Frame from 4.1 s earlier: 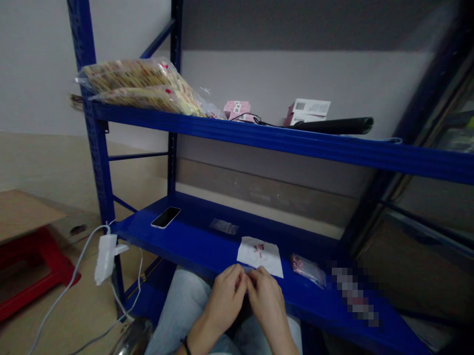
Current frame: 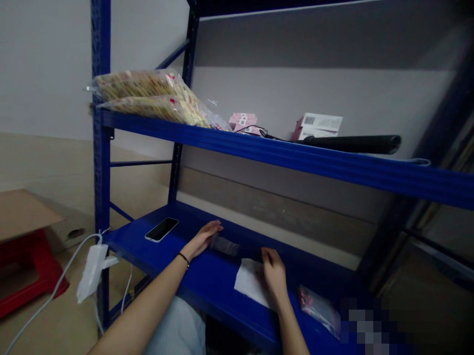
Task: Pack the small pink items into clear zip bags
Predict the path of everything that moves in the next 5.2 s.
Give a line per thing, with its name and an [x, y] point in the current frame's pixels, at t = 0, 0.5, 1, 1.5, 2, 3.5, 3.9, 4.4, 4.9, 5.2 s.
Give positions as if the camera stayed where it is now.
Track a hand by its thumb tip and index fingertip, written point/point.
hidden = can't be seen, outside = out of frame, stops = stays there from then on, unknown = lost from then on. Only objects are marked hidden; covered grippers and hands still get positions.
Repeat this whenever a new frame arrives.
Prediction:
small clear zip bag: [214, 238] [236, 258] [239, 271] [267, 277] [222, 235] hidden hidden hidden hidden hidden
small clear zip bag: hidden hidden hidden hidden [325, 313] [322, 309] [318, 309] [318, 307] stops
left hand: [220, 229]/[225, 226] [245, 276]/[250, 263] [245, 295]/[251, 274] [263, 278]/[268, 271] [227, 246]/[230, 232] [253, 275]/[255, 248] [280, 268]/[285, 266] [286, 261]/[284, 256] [262, 267]/[268, 267] [266, 260]/[270, 255]
right hand: [264, 252]/[259, 251] [245, 268]/[238, 269] [250, 298]/[239, 283] [273, 269]/[269, 270] unknown

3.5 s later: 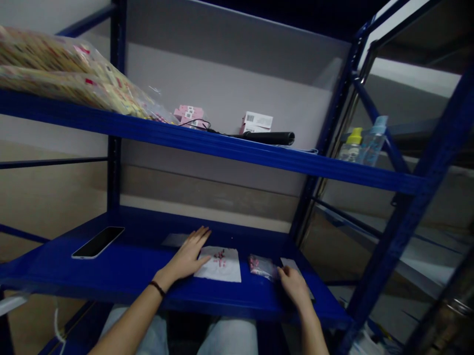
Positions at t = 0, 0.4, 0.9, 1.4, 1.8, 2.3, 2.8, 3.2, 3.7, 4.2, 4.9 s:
small clear zip bag: [264, 267] [262, 269] [262, 267] [260, 266] [258, 265] [209, 273] [197, 289] [196, 316] [195, 296] [226, 298] [168, 276]
left hand: [209, 259]/[211, 235] [234, 247]/[238, 244] [240, 240]/[239, 236] [220, 251]/[225, 249] [220, 243]/[224, 238] [210, 276]/[211, 280] [190, 301]/[191, 309] [204, 347]/[208, 292] [206, 308]/[211, 285] [225, 311]/[230, 289] [162, 272]/[176, 265]

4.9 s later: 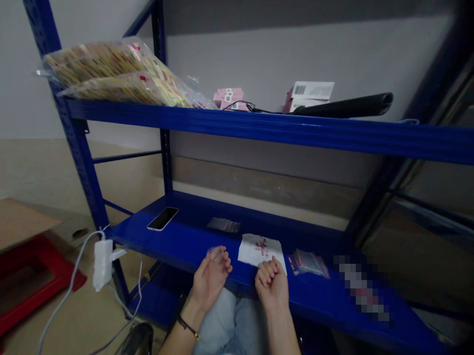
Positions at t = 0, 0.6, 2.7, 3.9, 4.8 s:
small clear zip bag: [216, 256] [219, 218] hidden hidden hidden
small clear zip bag: [309, 263] [309, 263] [309, 263] [302, 262] [249, 268]
left hand: [212, 252]/[223, 248] [225, 220]/[225, 216] [264, 351]/[267, 344] [272, 240]/[269, 246] [248, 276]/[250, 280]
right hand: [272, 258]/[276, 274] [266, 233]/[266, 241] [271, 234]/[270, 239] [314, 260]/[311, 259] [248, 281]/[243, 284]

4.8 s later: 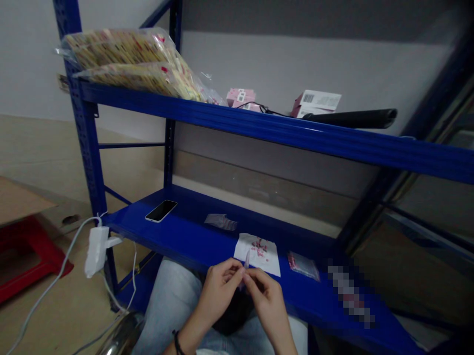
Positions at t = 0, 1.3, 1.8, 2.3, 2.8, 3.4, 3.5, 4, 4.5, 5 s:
small clear zip bag: [247, 262] [250, 280] [242, 284] [280, 273] [206, 213] [217, 222] [218, 222] hidden hidden hidden
small clear zip bag: [304, 265] [304, 265] [304, 265] [304, 265] [304, 265] [304, 265] [304, 265] [302, 264] [305, 266] [274, 269]
left hand: [245, 270]/[247, 274] [258, 286]/[262, 280] [251, 297]/[253, 274] [279, 276]/[279, 270] [211, 214]/[211, 208] [222, 231]/[217, 218] [222, 231]/[218, 218] [221, 231]/[219, 219] [222, 220]/[213, 205] [274, 278]/[278, 280]
right hand: [245, 274]/[240, 277] [256, 289]/[250, 290] [250, 278]/[248, 286] [286, 261]/[285, 272] [268, 226]/[268, 235] [258, 237]/[256, 240] [257, 236]/[256, 239] [315, 260]/[318, 263] [321, 266]/[319, 269] [270, 280]/[268, 279]

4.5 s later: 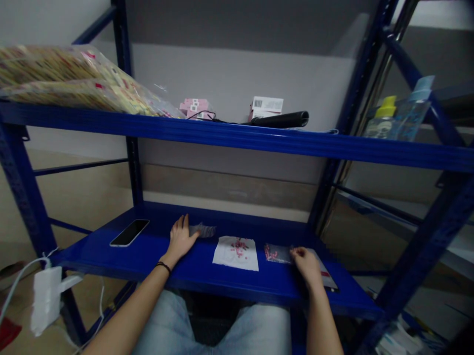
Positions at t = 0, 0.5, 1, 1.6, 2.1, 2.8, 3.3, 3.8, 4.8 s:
small clear zip bag: [278, 254] [240, 264] [223, 273] [225, 287] [220, 302] [249, 272] [190, 249] [179, 226] hidden
left hand: [198, 229]/[187, 215] [242, 273]/[248, 274] [224, 276]/[227, 290] [223, 289]/[224, 294] [230, 327]/[234, 283] [251, 285]/[249, 275] [195, 250]/[202, 237] [183, 228]/[182, 218] [194, 236]/[189, 221]
right hand: [293, 251]/[292, 254] [240, 276]/[240, 276] [225, 281]/[225, 289] [232, 293]/[223, 303] [229, 305]/[225, 303] [253, 263]/[248, 263] [262, 233]/[266, 244] [236, 236]/[238, 241] [243, 233]/[237, 229]

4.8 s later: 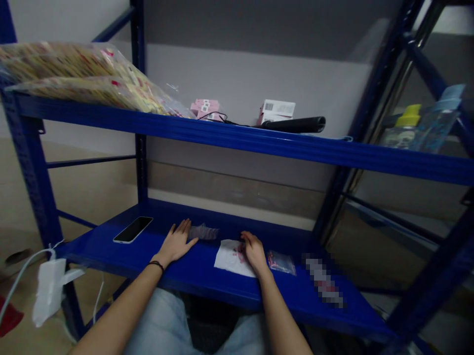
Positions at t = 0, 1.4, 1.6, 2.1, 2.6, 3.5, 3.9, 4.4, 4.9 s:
small clear zip bag: [281, 262] [243, 280] [235, 270] [233, 269] [233, 280] [224, 302] [208, 277] [207, 268] [217, 283]
left hand: [197, 237]/[192, 222] [246, 272]/[251, 269] [236, 274]/[239, 273] [234, 276]/[237, 279] [227, 279]/[232, 289] [232, 337]/[238, 288] [217, 277]/[219, 265] [214, 269]/[217, 257] [225, 311]/[234, 277]
right hand: [247, 237]/[241, 232] [247, 275]/[245, 273] [236, 281]/[231, 279] [234, 281]/[232, 277] [233, 283]/[232, 276] [227, 308]/[224, 305] [250, 271]/[248, 279] [252, 270]/[249, 278] [239, 311]/[212, 305]

